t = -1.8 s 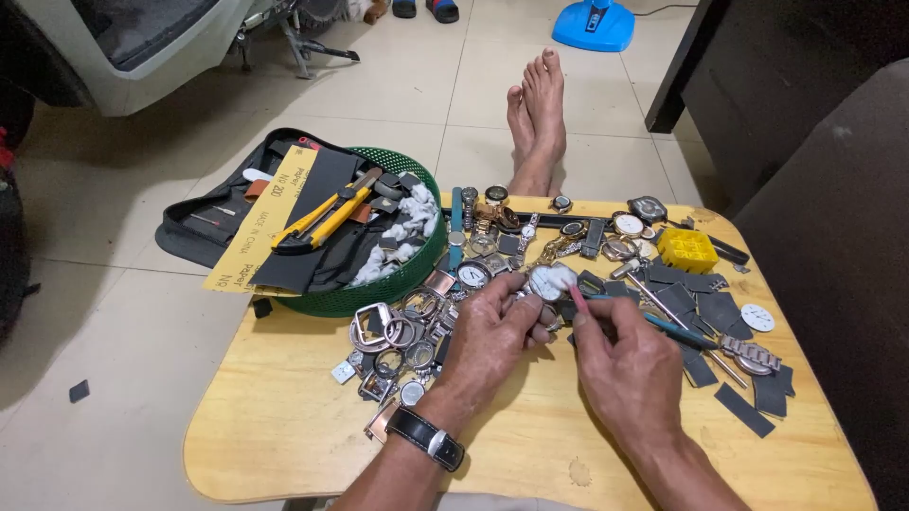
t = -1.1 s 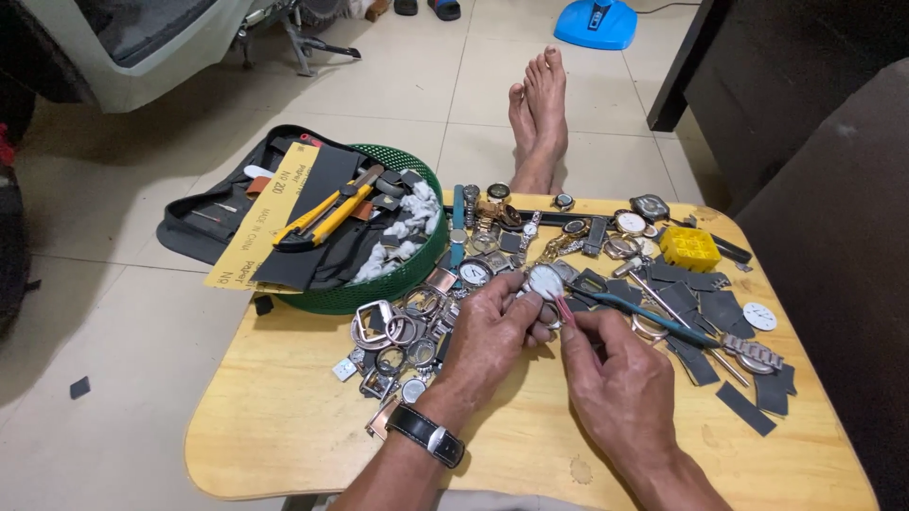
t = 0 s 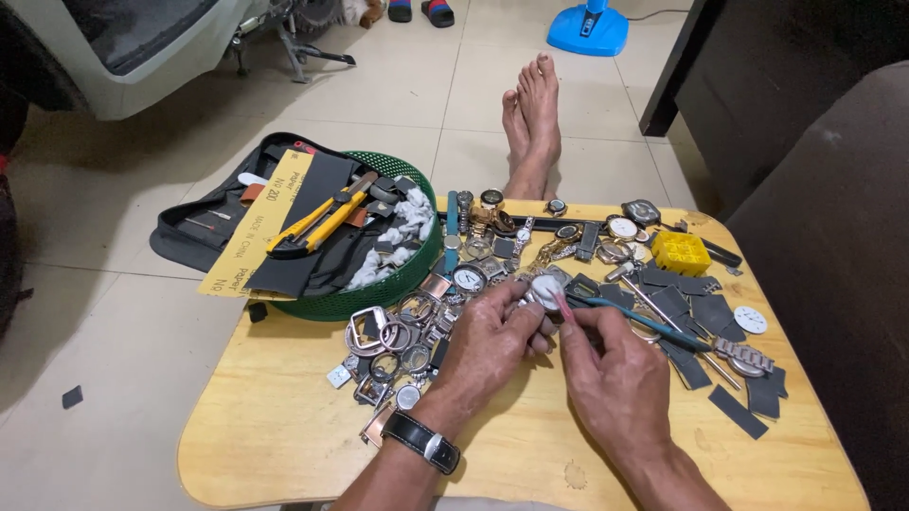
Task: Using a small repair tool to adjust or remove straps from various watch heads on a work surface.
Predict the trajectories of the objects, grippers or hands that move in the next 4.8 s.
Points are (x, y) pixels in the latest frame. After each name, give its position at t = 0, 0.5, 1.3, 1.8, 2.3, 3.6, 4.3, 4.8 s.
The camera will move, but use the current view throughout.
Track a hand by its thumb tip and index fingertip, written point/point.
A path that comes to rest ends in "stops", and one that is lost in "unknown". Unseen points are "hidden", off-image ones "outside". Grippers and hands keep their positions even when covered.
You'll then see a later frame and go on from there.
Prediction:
left hand: (539, 311)/(543, 286) (537, 307)/(537, 279) (536, 308)/(538, 281) (541, 304)/(548, 288) (539, 292)/(540, 286) (534, 305)/(543, 280) stops

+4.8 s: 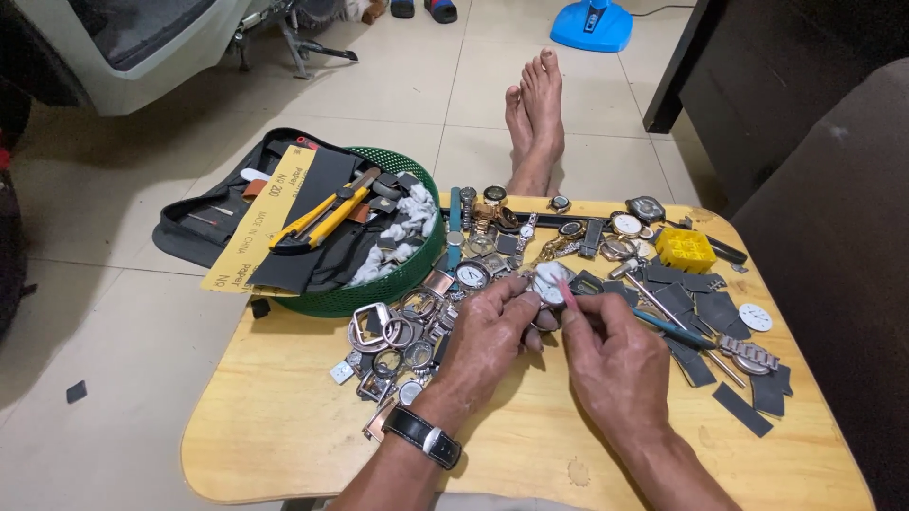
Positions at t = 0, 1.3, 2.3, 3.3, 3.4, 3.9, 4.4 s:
left hand: (535, 301)/(548, 288) (536, 300)/(543, 283) (531, 296)/(539, 283) (527, 297)/(536, 281) (533, 301)/(540, 280) (538, 304)/(548, 287) (526, 298)/(530, 276)
right hand: (568, 317)/(573, 312) (570, 317)/(574, 309) (584, 331)/(589, 321) (573, 340)/(578, 328) (574, 328)/(579, 315) (567, 324)/(571, 316) (574, 336)/(577, 327)

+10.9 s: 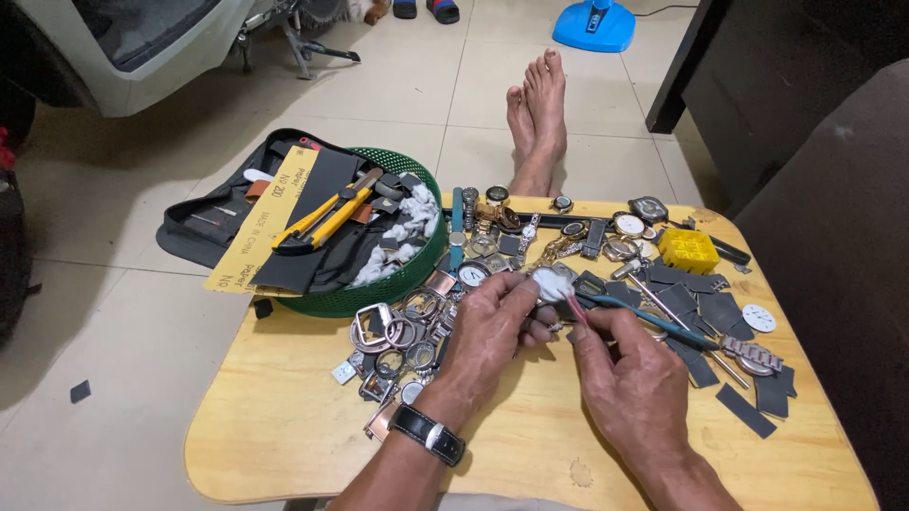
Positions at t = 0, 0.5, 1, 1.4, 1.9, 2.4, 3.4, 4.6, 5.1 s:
silver watch with white dial: (547, 285) (548, 285) (554, 289) (545, 282) (552, 287) (542, 275) (550, 216) stops
pink tweezers with cotton wad: (577, 309) (575, 309) (575, 297) (575, 298) (569, 301) (578, 315) (604, 304) (588, 300) (586, 297)
small silver metal-link watch: hidden hidden hidden hidden hidden hidden (525, 324) (523, 320) (541, 314)
left hand: (535, 289)/(545, 287) (533, 297)/(541, 280) (540, 302)/(551, 289) (529, 293)/(541, 284) (542, 302)/(552, 287) (530, 288)/(542, 284) (515, 214)/(515, 201) (518, 327)/(507, 311) (524, 320)/(524, 320)
right hand: (582, 335)/(585, 323) (582, 333)/(587, 320) (578, 319)/(582, 312) (578, 319)/(582, 313) (573, 328)/(575, 317) (582, 342)/(583, 333) (599, 333)/(605, 322) (614, 316)/(631, 285) (557, 338)/(572, 296)

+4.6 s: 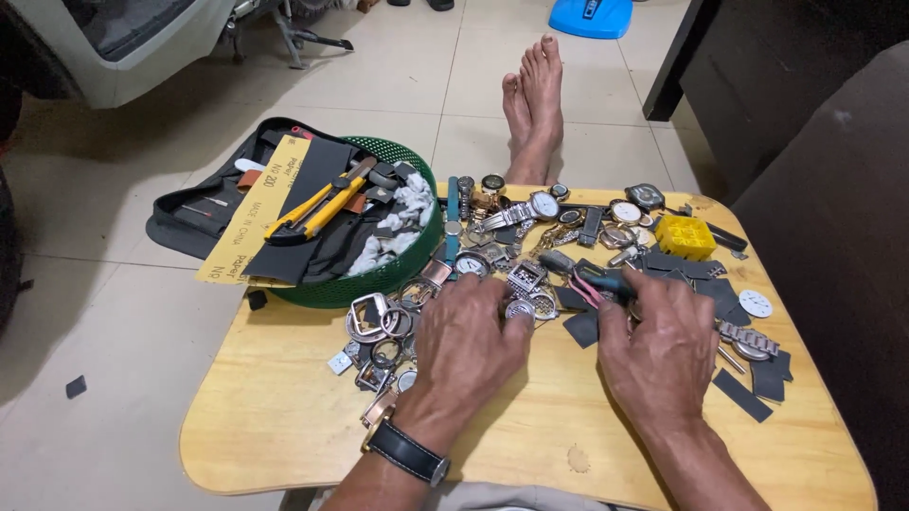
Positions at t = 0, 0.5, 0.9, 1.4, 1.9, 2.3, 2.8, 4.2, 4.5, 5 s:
small silver metal-link watch: (520, 309) (538, 304) (499, 285) (558, 306) (516, 299) (523, 300) (539, 301) (555, 316) (557, 326) (560, 308)
small dark sandpaper piece: (582, 328) (582, 328) (582, 328) (582, 328) (582, 328) (582, 328) (579, 301) (583, 302) (584, 302) (571, 300)
left hand: (515, 317)/(504, 301) (521, 310)/(520, 310) (490, 279)/(491, 269) (546, 337)/(546, 306) (522, 308)/(520, 321) (522, 300)/(522, 288) (536, 309)/(528, 280) (552, 294)/(551, 320) (549, 314)/(559, 312) (552, 283)/(546, 311)
right hand: (611, 304)/(629, 273) (554, 328)/(569, 286) (565, 320)/(572, 294) (557, 319)/(548, 305) (583, 314)/(592, 282) (577, 298)/(574, 289) (593, 305)/(601, 273) (593, 301)/(605, 279) (589, 301)/(604, 283) (579, 306)/(590, 281)

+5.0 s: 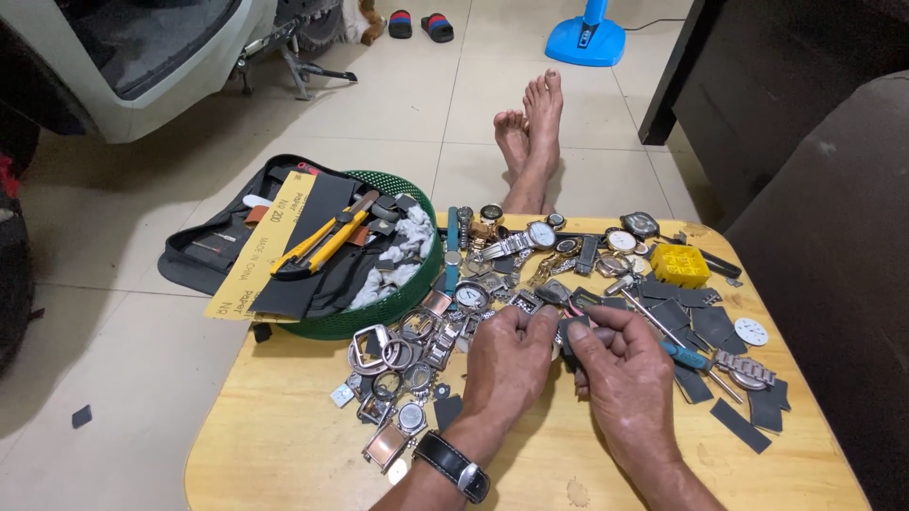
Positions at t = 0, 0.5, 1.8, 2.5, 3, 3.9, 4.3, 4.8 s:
left hand: (550, 317)/(545, 345) (554, 362)/(563, 339) (551, 357)/(553, 332) (554, 358)/(558, 352) (545, 354)/(553, 343) (543, 351)/(551, 342) (550, 355)/(558, 351) (544, 354)/(551, 342)
right hand: (577, 339)/(587, 314) (566, 332)/(572, 315) (567, 337)/(585, 298) (568, 327)/(581, 305) (561, 340)/(575, 299) (562, 340)/(575, 300) (565, 323)/(580, 304) (562, 341)/(577, 303)

